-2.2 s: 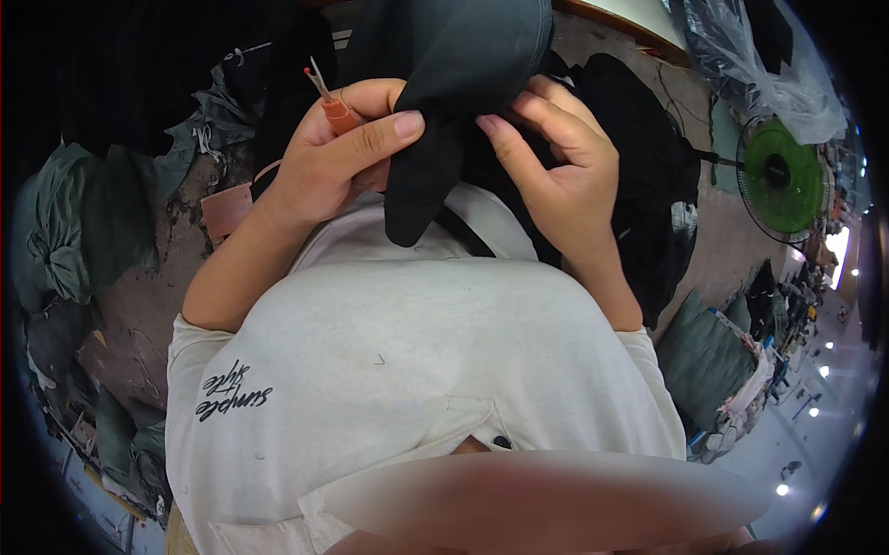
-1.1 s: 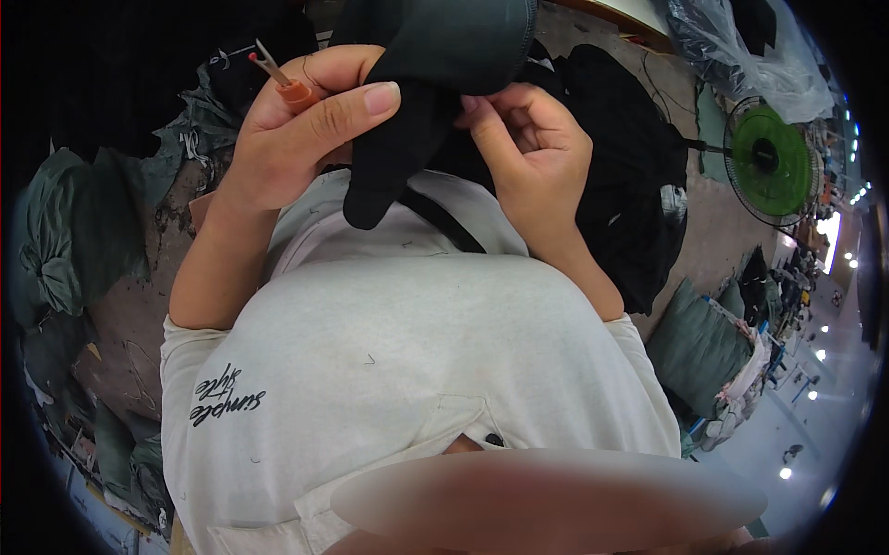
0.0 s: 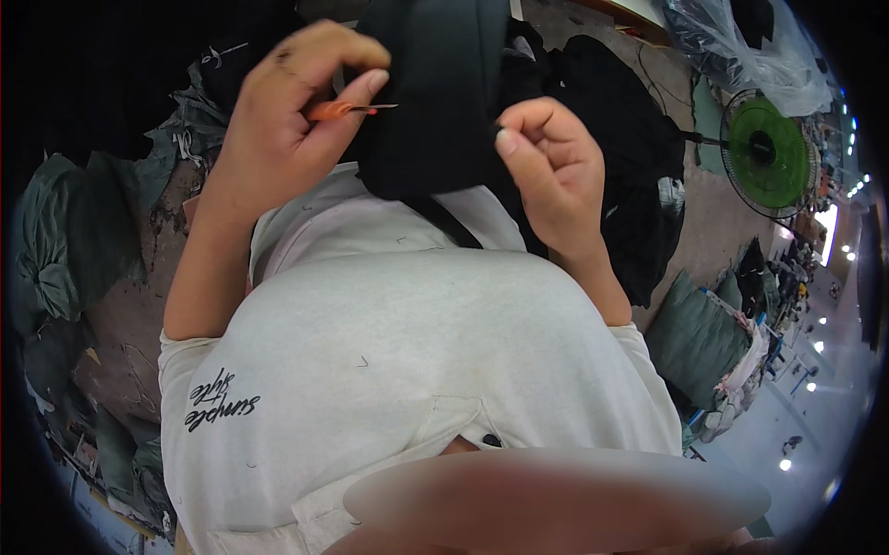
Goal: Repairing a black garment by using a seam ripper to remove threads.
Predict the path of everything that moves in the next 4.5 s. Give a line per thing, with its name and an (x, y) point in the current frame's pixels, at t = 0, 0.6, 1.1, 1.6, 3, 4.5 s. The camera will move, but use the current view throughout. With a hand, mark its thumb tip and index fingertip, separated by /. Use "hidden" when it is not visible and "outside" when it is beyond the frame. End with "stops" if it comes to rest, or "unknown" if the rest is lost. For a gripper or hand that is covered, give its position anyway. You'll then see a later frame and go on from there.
black garment: (438, 97) (457, 128) (427, 119) (341, 131) (292, 132) (311, 99)
orange seam ripper: (340, 110) (385, 88) (309, 68) (275, 204) (272, 241) (294, 175)
left hand: (375, 80)/(378, 68) (471, 115)/(492, 112) (381, 74)/(412, 54) (266, 224)/(284, 213) (278, 266)/(260, 245) (296, 197)/(284, 185)
right hand: (502, 138)/(503, 133) (461, 181)/(489, 134) (421, 182)/(433, 168) (338, 249)/(349, 233) (289, 233)/(290, 228) (294, 242)/(288, 237)

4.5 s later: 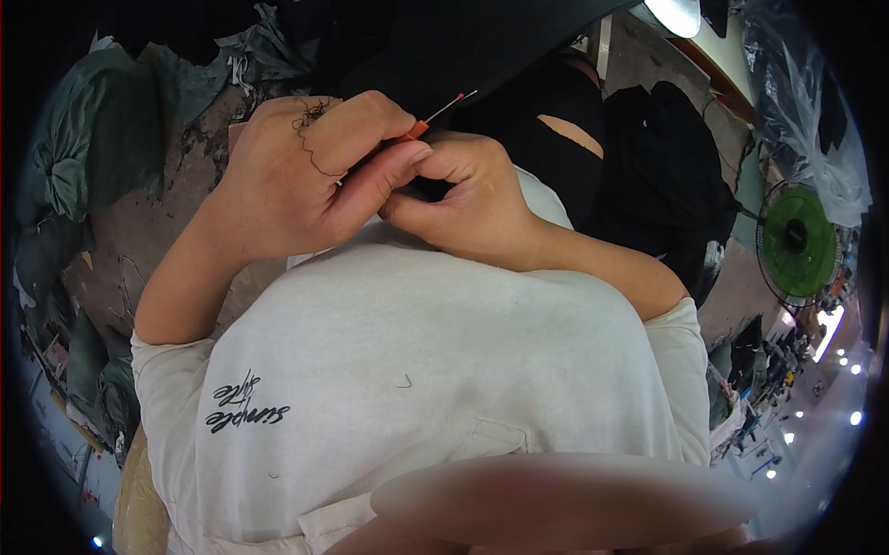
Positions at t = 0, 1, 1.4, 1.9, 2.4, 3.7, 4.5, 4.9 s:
black garment: (451, 55) (463, 44) (466, 32) (483, 11) (497, 2) (482, 52) stops
orange seam ripper: (418, 128) (440, 120) (455, 92) (499, 52) (548, 20) outside outside outside
left hand: (410, 152)/(403, 134) (427, 141)/(428, 121) (442, 108)/(455, 89) (492, 75)/(494, 57) (542, 37)/(540, 26) outside outside outside

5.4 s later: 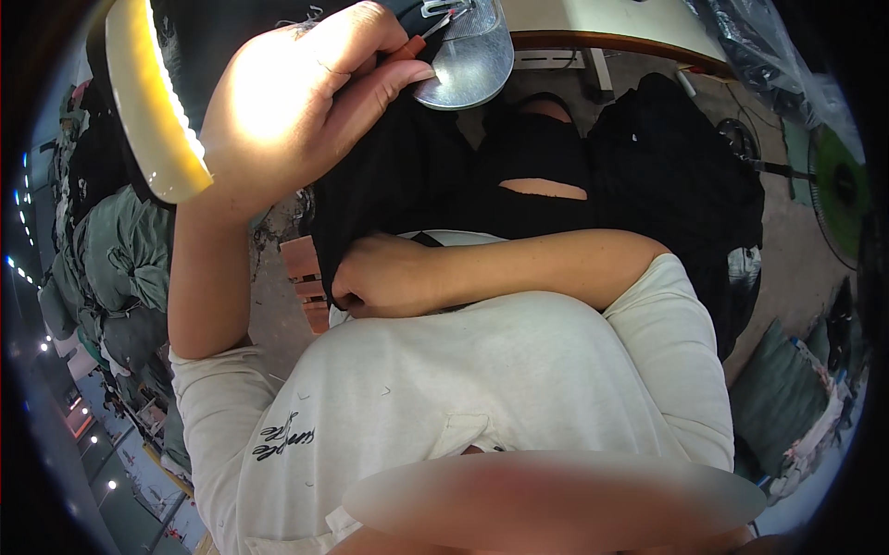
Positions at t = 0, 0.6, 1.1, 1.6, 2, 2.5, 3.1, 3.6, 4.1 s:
black garment: (392, 160) (454, 200) (665, 310) (484, 278) (450, 230) (465, 220) (453, 234) stops
orange seam ripper: (413, 47) (354, 155) (359, 205) (379, 228) (373, 178) (387, 190) (413, 219) stops
left hand: (412, 72)/(399, 48) (351, 176)/(355, 160) (353, 221)/(357, 209) (430, 271)/(413, 233) (414, 191)/(410, 194) (382, 203)/(416, 154) (410, 227)/(435, 181) stops
right hand: (356, 310)/(358, 306) (539, 324)/(554, 308) (669, 511)/(673, 479) (530, 234)/(580, 225) (440, 187)/(414, 155) (455, 175)/(454, 173) (447, 182)/(446, 189) (446, 181)/(447, 190) unknown

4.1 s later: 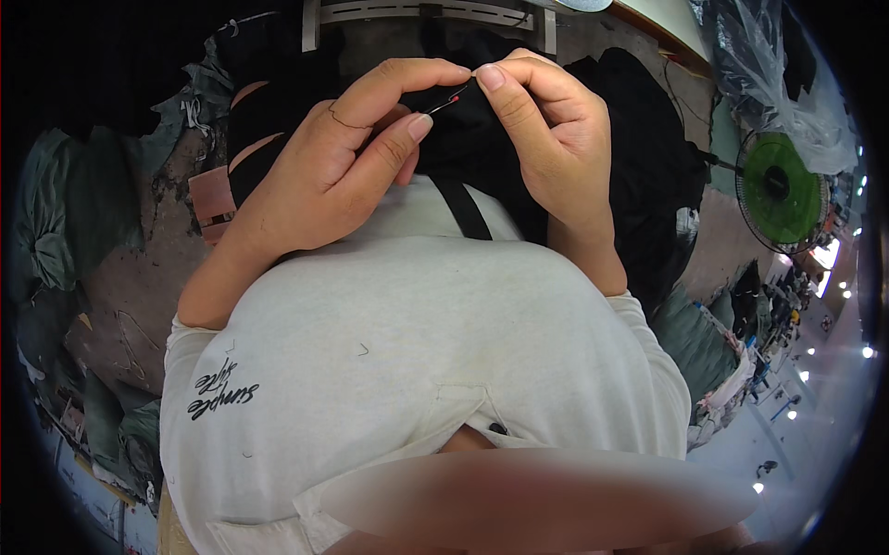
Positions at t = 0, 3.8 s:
black garment: (472, 139) (518, 111)

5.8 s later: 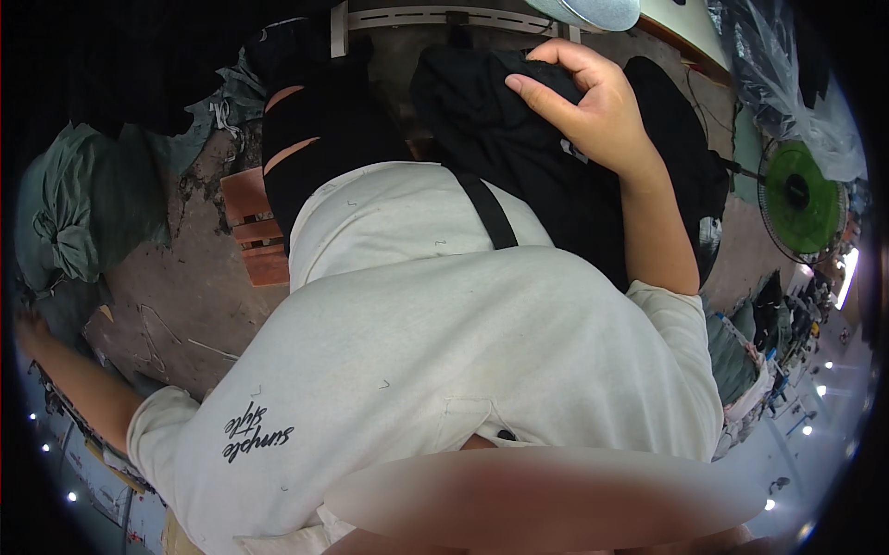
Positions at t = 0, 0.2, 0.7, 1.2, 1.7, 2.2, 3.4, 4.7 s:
black garment: (521, 139) (512, 137) (496, 151) (526, 132) (493, 131) (502, 129) (497, 129) (498, 141)
orange seam ripper: hidden hidden hidden hidden hidden (449, 151) (442, 137) (281, 142)
right hand: (515, 84)/(524, 75) (493, 85)/(506, 74) (465, 122)/(478, 99) (540, 94)/(546, 77) (518, 105)/(495, 91) (510, 110)/(523, 104) (499, 103)/(514, 97) (478, 84)/(488, 74)

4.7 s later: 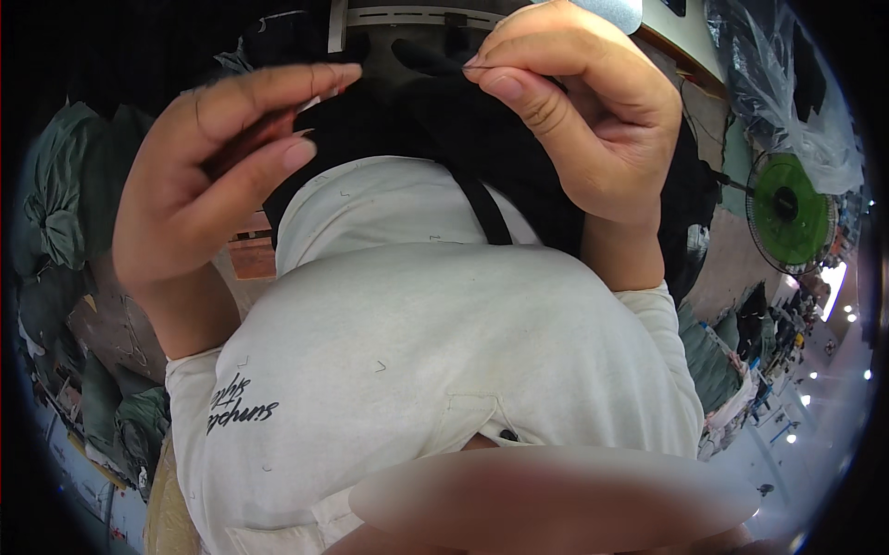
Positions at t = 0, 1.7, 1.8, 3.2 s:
orange seam ripper: (281, 122) (163, 163) (159, 170) (39, 261)
left hand: (274, 115)/(312, 12) (154, 129)/(158, 115) (151, 137)/(154, 125) (70, 155)/(64, 163)
right hand: (483, 76)/(495, 66) (499, 92)/(516, 82) (503, 92)/(522, 84) (531, 125)/(551, 132)

